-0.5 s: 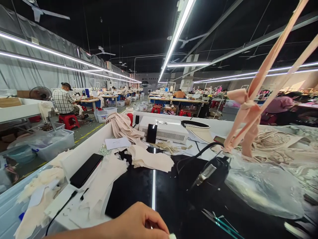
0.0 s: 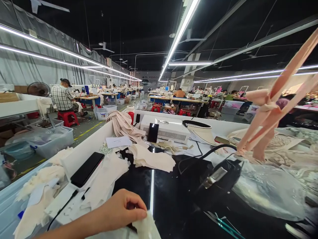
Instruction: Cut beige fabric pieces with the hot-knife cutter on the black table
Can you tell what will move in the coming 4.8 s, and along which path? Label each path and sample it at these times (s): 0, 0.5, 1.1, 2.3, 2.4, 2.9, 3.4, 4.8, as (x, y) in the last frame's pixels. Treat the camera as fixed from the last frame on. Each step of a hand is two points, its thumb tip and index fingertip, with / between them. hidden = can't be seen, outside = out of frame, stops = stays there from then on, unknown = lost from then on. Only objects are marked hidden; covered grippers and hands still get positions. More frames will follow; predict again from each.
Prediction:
beige fabric piece: (147, 228) (153, 186) (151, 158) (154, 159) (155, 159) (155, 160) (153, 158) (150, 157)
left hand: (146, 216)/(145, 220) (143, 164)/(139, 168) (137, 156)/(141, 156) (152, 162)/(151, 154) (152, 162)/(151, 154) (154, 162)/(152, 155) (152, 163)/(151, 154) (110, 162)/(111, 164)

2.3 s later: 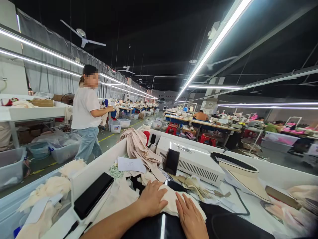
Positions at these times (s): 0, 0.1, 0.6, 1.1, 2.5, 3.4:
left hand: (168, 204)/(167, 190) (168, 203)/(167, 190) (171, 204)/(168, 192) (168, 204)/(167, 191) (117, 189)/(118, 192) (122, 183)/(126, 175)

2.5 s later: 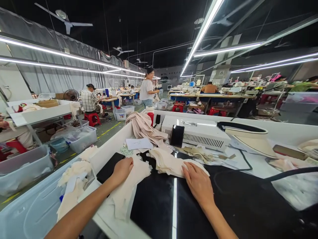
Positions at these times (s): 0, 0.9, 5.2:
beige fabric piece: (128, 183) (129, 183) (158, 229)
left hand: (130, 165)/(132, 167) (133, 159)/(136, 153) outside

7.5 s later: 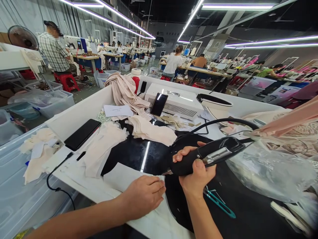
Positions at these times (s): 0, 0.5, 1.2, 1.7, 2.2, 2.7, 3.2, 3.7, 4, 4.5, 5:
black hot-knife cutter: (208, 155) (219, 161) (215, 159) (213, 159) (213, 160) (213, 159) (212, 158) (216, 160) (212, 159) (208, 159) (206, 159)
left hand: (164, 194)/(165, 187) (165, 195)/(166, 188) (161, 195)/(164, 189) (163, 196)/(165, 188) (163, 190)/(164, 186) (160, 189)/(162, 185) stops
right hand: (194, 155)/(199, 144) (202, 158)/(207, 148) (205, 159)/(205, 147) (202, 159)/(202, 148) (199, 159)/(201, 148) (197, 159)/(200, 148) (198, 160)/(201, 148) (200, 159)/(204, 148) (197, 159)/(201, 148) (193, 158)/(199, 149) (191, 157)/(197, 148)

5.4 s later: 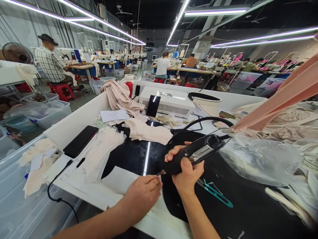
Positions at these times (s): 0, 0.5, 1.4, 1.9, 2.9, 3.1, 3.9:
black hot-knife cutter: (194, 154) (192, 153) (220, 169) (217, 167) (211, 163) (210, 164) (209, 165)
beige fabric piece: (126, 181) (125, 181) (129, 172) stops
right hand: (180, 153)/(186, 144) (178, 153)/(185, 144) (201, 167)/(207, 157) (199, 165)/(206, 155) (194, 163)/(200, 153) stops

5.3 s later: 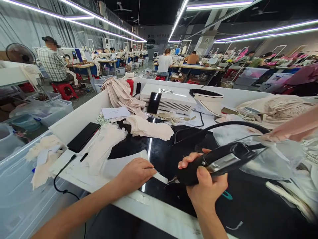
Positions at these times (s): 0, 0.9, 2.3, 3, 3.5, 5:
black hot-knife cutter: (216, 163) (217, 163) (208, 157) (200, 159) (210, 164) (200, 153)
beige fabric piece: (129, 164) (130, 164) (130, 164) (130, 164) (129, 165) (138, 178)
left hand: (153, 173)/(156, 174) (151, 175)/(157, 176) (152, 175)/(158, 176) (151, 175)/(159, 176) (150, 174)/(158, 176) (146, 178)/(159, 170)
right hand: (196, 161)/(203, 151) (197, 161)/(203, 151) (191, 153)/(198, 147) (184, 156)/(191, 149) (192, 159)/(199, 152) (185, 152)/(188, 150)

